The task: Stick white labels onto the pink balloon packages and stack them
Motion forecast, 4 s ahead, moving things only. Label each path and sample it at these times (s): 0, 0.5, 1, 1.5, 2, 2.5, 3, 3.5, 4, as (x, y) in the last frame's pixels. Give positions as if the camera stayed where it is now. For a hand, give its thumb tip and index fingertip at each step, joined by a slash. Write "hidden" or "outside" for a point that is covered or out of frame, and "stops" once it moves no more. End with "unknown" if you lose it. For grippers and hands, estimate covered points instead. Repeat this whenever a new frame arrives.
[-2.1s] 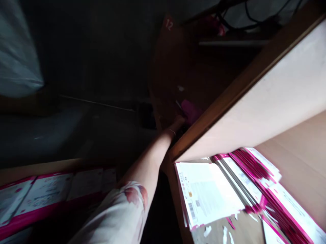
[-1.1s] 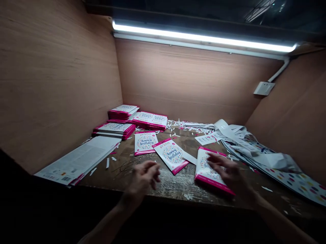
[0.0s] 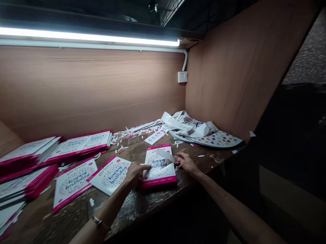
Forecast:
stack of pink balloon packages: (159, 167) (160, 170) (161, 170) (162, 171) (141, 173) (123, 191) (118, 191) (104, 219) (118, 216)
white paper strip: (166, 156) (167, 158) (167, 160) (165, 165) (156, 164) (151, 177) (151, 177) (140, 178) (130, 178)
right hand: (174, 157)/(175, 155) (172, 161)/(174, 157) (170, 164)/(173, 158) (172, 166)/(172, 160) (163, 161)/(166, 162) (154, 168)/(154, 150) (150, 163)/(146, 151) (150, 160)/(142, 156) (130, 172)/(132, 175)

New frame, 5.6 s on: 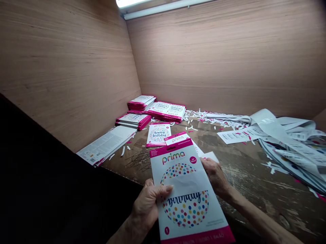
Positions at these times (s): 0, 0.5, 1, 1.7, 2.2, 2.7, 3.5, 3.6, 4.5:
stack of pink balloon packages: (186, 197) (207, 195) (216, 188) (292, 179) (251, 199) (236, 195) stops
white paper strip: (186, 184) (200, 178) (214, 177) (293, 172) (208, 168) (235, 186) (226, 181) (225, 182) (226, 184)
left hand: (173, 187)/(172, 176) (194, 185)/(191, 173) (205, 180)/(199, 168) (228, 179)/(243, 192) (214, 165)/(213, 171) (216, 179)/(217, 180) (223, 182)/(219, 182) (227, 192)/(215, 179) (230, 216)/(223, 181)

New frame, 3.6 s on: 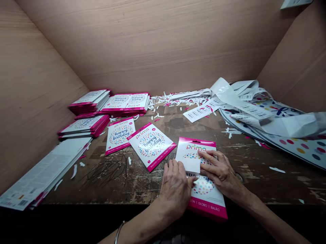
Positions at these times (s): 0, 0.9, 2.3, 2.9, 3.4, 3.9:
stack of pink balloon packages: (201, 178) (200, 178) (197, 172) (199, 169) (199, 174) (198, 175)
white paper strip: (192, 165) (192, 167) (197, 164) (202, 164) (200, 168) (202, 169)
white barcode label: hidden hidden hidden (324, 204) (255, 183) (198, 167)
left hand: (193, 177)/(182, 167) (195, 202)/(188, 167) (192, 193)/(196, 170) (189, 187)/(197, 168) (193, 196)/(195, 172) (195, 199)/(194, 174)
right hand: (202, 171)/(198, 168) (203, 171)/(197, 167) (211, 178)/(203, 169) outside/(318, 201) unknown

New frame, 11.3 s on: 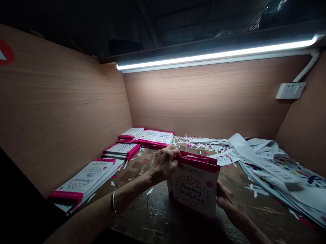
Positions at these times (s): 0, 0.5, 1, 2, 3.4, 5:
second stack of pink balloon packages: (194, 186) (200, 181) (211, 179) (206, 177) (206, 177) (208, 192)
left hand: (175, 160)/(181, 160) (191, 188)/(188, 181) (205, 199)/(201, 178) (200, 194)/(200, 184) (199, 194)/(199, 184) (142, 149)/(138, 152)
right hand: (213, 194)/(204, 179) (204, 200)/(203, 190) (211, 196)/(210, 185) (231, 176)/(234, 162) (232, 175)/(236, 164) (215, 177)/(221, 174)

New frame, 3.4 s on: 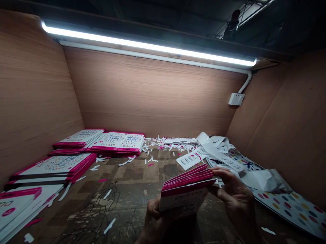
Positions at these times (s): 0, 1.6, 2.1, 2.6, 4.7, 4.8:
second stack of pink balloon packages: (186, 191) (189, 209) (194, 215) (197, 212) hidden (171, 201)
a few pink balloon packages: hidden (91, 192) (109, 185) stops
left hand: (179, 215)/(178, 201) (96, 167)/(89, 173) (191, 235)/(181, 218) (195, 224)/(187, 215) unknown
right hand: (212, 185)/(216, 172) (196, 189)/(199, 183) (216, 218)/(219, 204) (215, 201)/(216, 197) (174, 136)/(174, 138) (175, 140)/(175, 142)

